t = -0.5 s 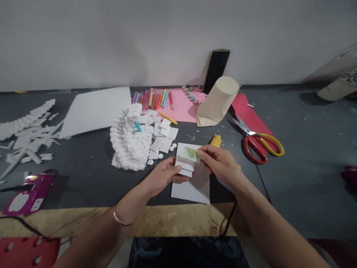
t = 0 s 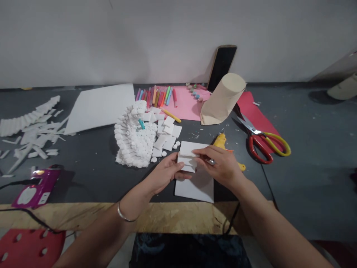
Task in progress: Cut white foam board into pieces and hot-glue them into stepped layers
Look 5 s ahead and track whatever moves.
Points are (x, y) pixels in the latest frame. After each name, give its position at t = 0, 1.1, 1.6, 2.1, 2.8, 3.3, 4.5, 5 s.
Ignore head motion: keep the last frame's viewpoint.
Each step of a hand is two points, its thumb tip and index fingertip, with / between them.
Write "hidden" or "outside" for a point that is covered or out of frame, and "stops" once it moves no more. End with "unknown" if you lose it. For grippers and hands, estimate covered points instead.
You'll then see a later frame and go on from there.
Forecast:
small foam square with green-printed back: (188, 151) (190, 154) (190, 154) (190, 155) (190, 155) (191, 155) (190, 155) (199, 139)
right hand: (198, 157)/(193, 154) (197, 156)/(194, 152) (197, 157)/(194, 152) (197, 157)/(195, 153) (197, 158)/(195, 154) (197, 158)/(195, 154) (197, 157)/(194, 154) (214, 147)/(214, 133)

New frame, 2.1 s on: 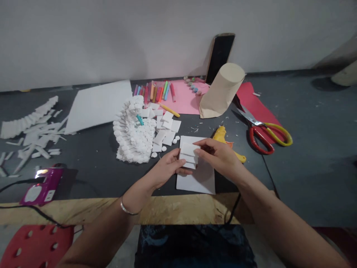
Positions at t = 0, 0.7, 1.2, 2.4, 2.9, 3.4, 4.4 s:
stepped white foam stack: (188, 161) (188, 161) (188, 162) (188, 161) (187, 157) (187, 156) (183, 152)
yellow hot glue gun: (224, 140) (224, 140) (224, 140) (224, 140) (222, 141) (223, 142) (210, 168)
small foam square with green-printed back: (190, 148) (189, 148) (190, 149) (189, 149) (198, 132) stops
right hand: (196, 150)/(194, 146) (196, 151)/(194, 148) (196, 151)/(194, 148) (196, 150)/(194, 147) (213, 139)/(212, 125) (224, 152)/(228, 138) (204, 171)/(209, 175)

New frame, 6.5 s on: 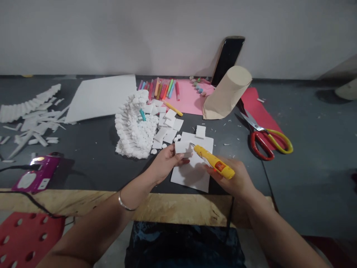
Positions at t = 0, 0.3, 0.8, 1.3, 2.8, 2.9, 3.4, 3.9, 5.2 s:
yellow hot glue gun: (214, 162) (210, 164) (212, 162) (204, 167) (213, 160) (220, 156) (236, 155) (197, 176) (203, 174)
right hand: (205, 166)/(215, 173) (202, 170)/(211, 175) (203, 167)/(211, 173) (199, 171)/(211, 177) (206, 166)/(214, 172) (211, 161)/(220, 167) (221, 161)/(236, 162) (192, 178)/(203, 181) (198, 175)/(207, 179)

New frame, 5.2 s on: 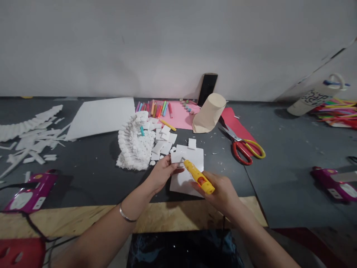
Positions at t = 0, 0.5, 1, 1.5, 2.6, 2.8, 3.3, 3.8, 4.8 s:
stepped white foam stack: (178, 159) (177, 156) (177, 156) (179, 159) (181, 163) (182, 164) (184, 163) stops
yellow hot glue gun: (199, 176) (220, 156) (232, 155) stops
small foam square with green-printed back: (192, 144) (192, 144) (192, 143) (198, 132) (182, 153) (182, 153) (187, 152) stops
left hand: (182, 163)/(182, 157) (178, 160)/(179, 157) (181, 161)/(180, 156) (182, 164)/(182, 158) (184, 165)/(185, 160) (185, 166)/(185, 160) (187, 167)/(187, 162) stops
right hand: (194, 181)/(202, 185) (215, 164)/(224, 162) (194, 140)/(198, 143) (199, 132)/(197, 134) (189, 155)/(186, 155) (189, 156)/(187, 155) (193, 152)/(191, 150) (191, 151)/(189, 152) (190, 153)/(187, 154)

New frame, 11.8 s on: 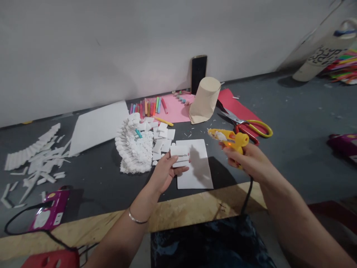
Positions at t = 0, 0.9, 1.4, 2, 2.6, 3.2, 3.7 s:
yellow hot glue gun: hidden (198, 170) (196, 171) (201, 169) (206, 168) (205, 169) (202, 170)

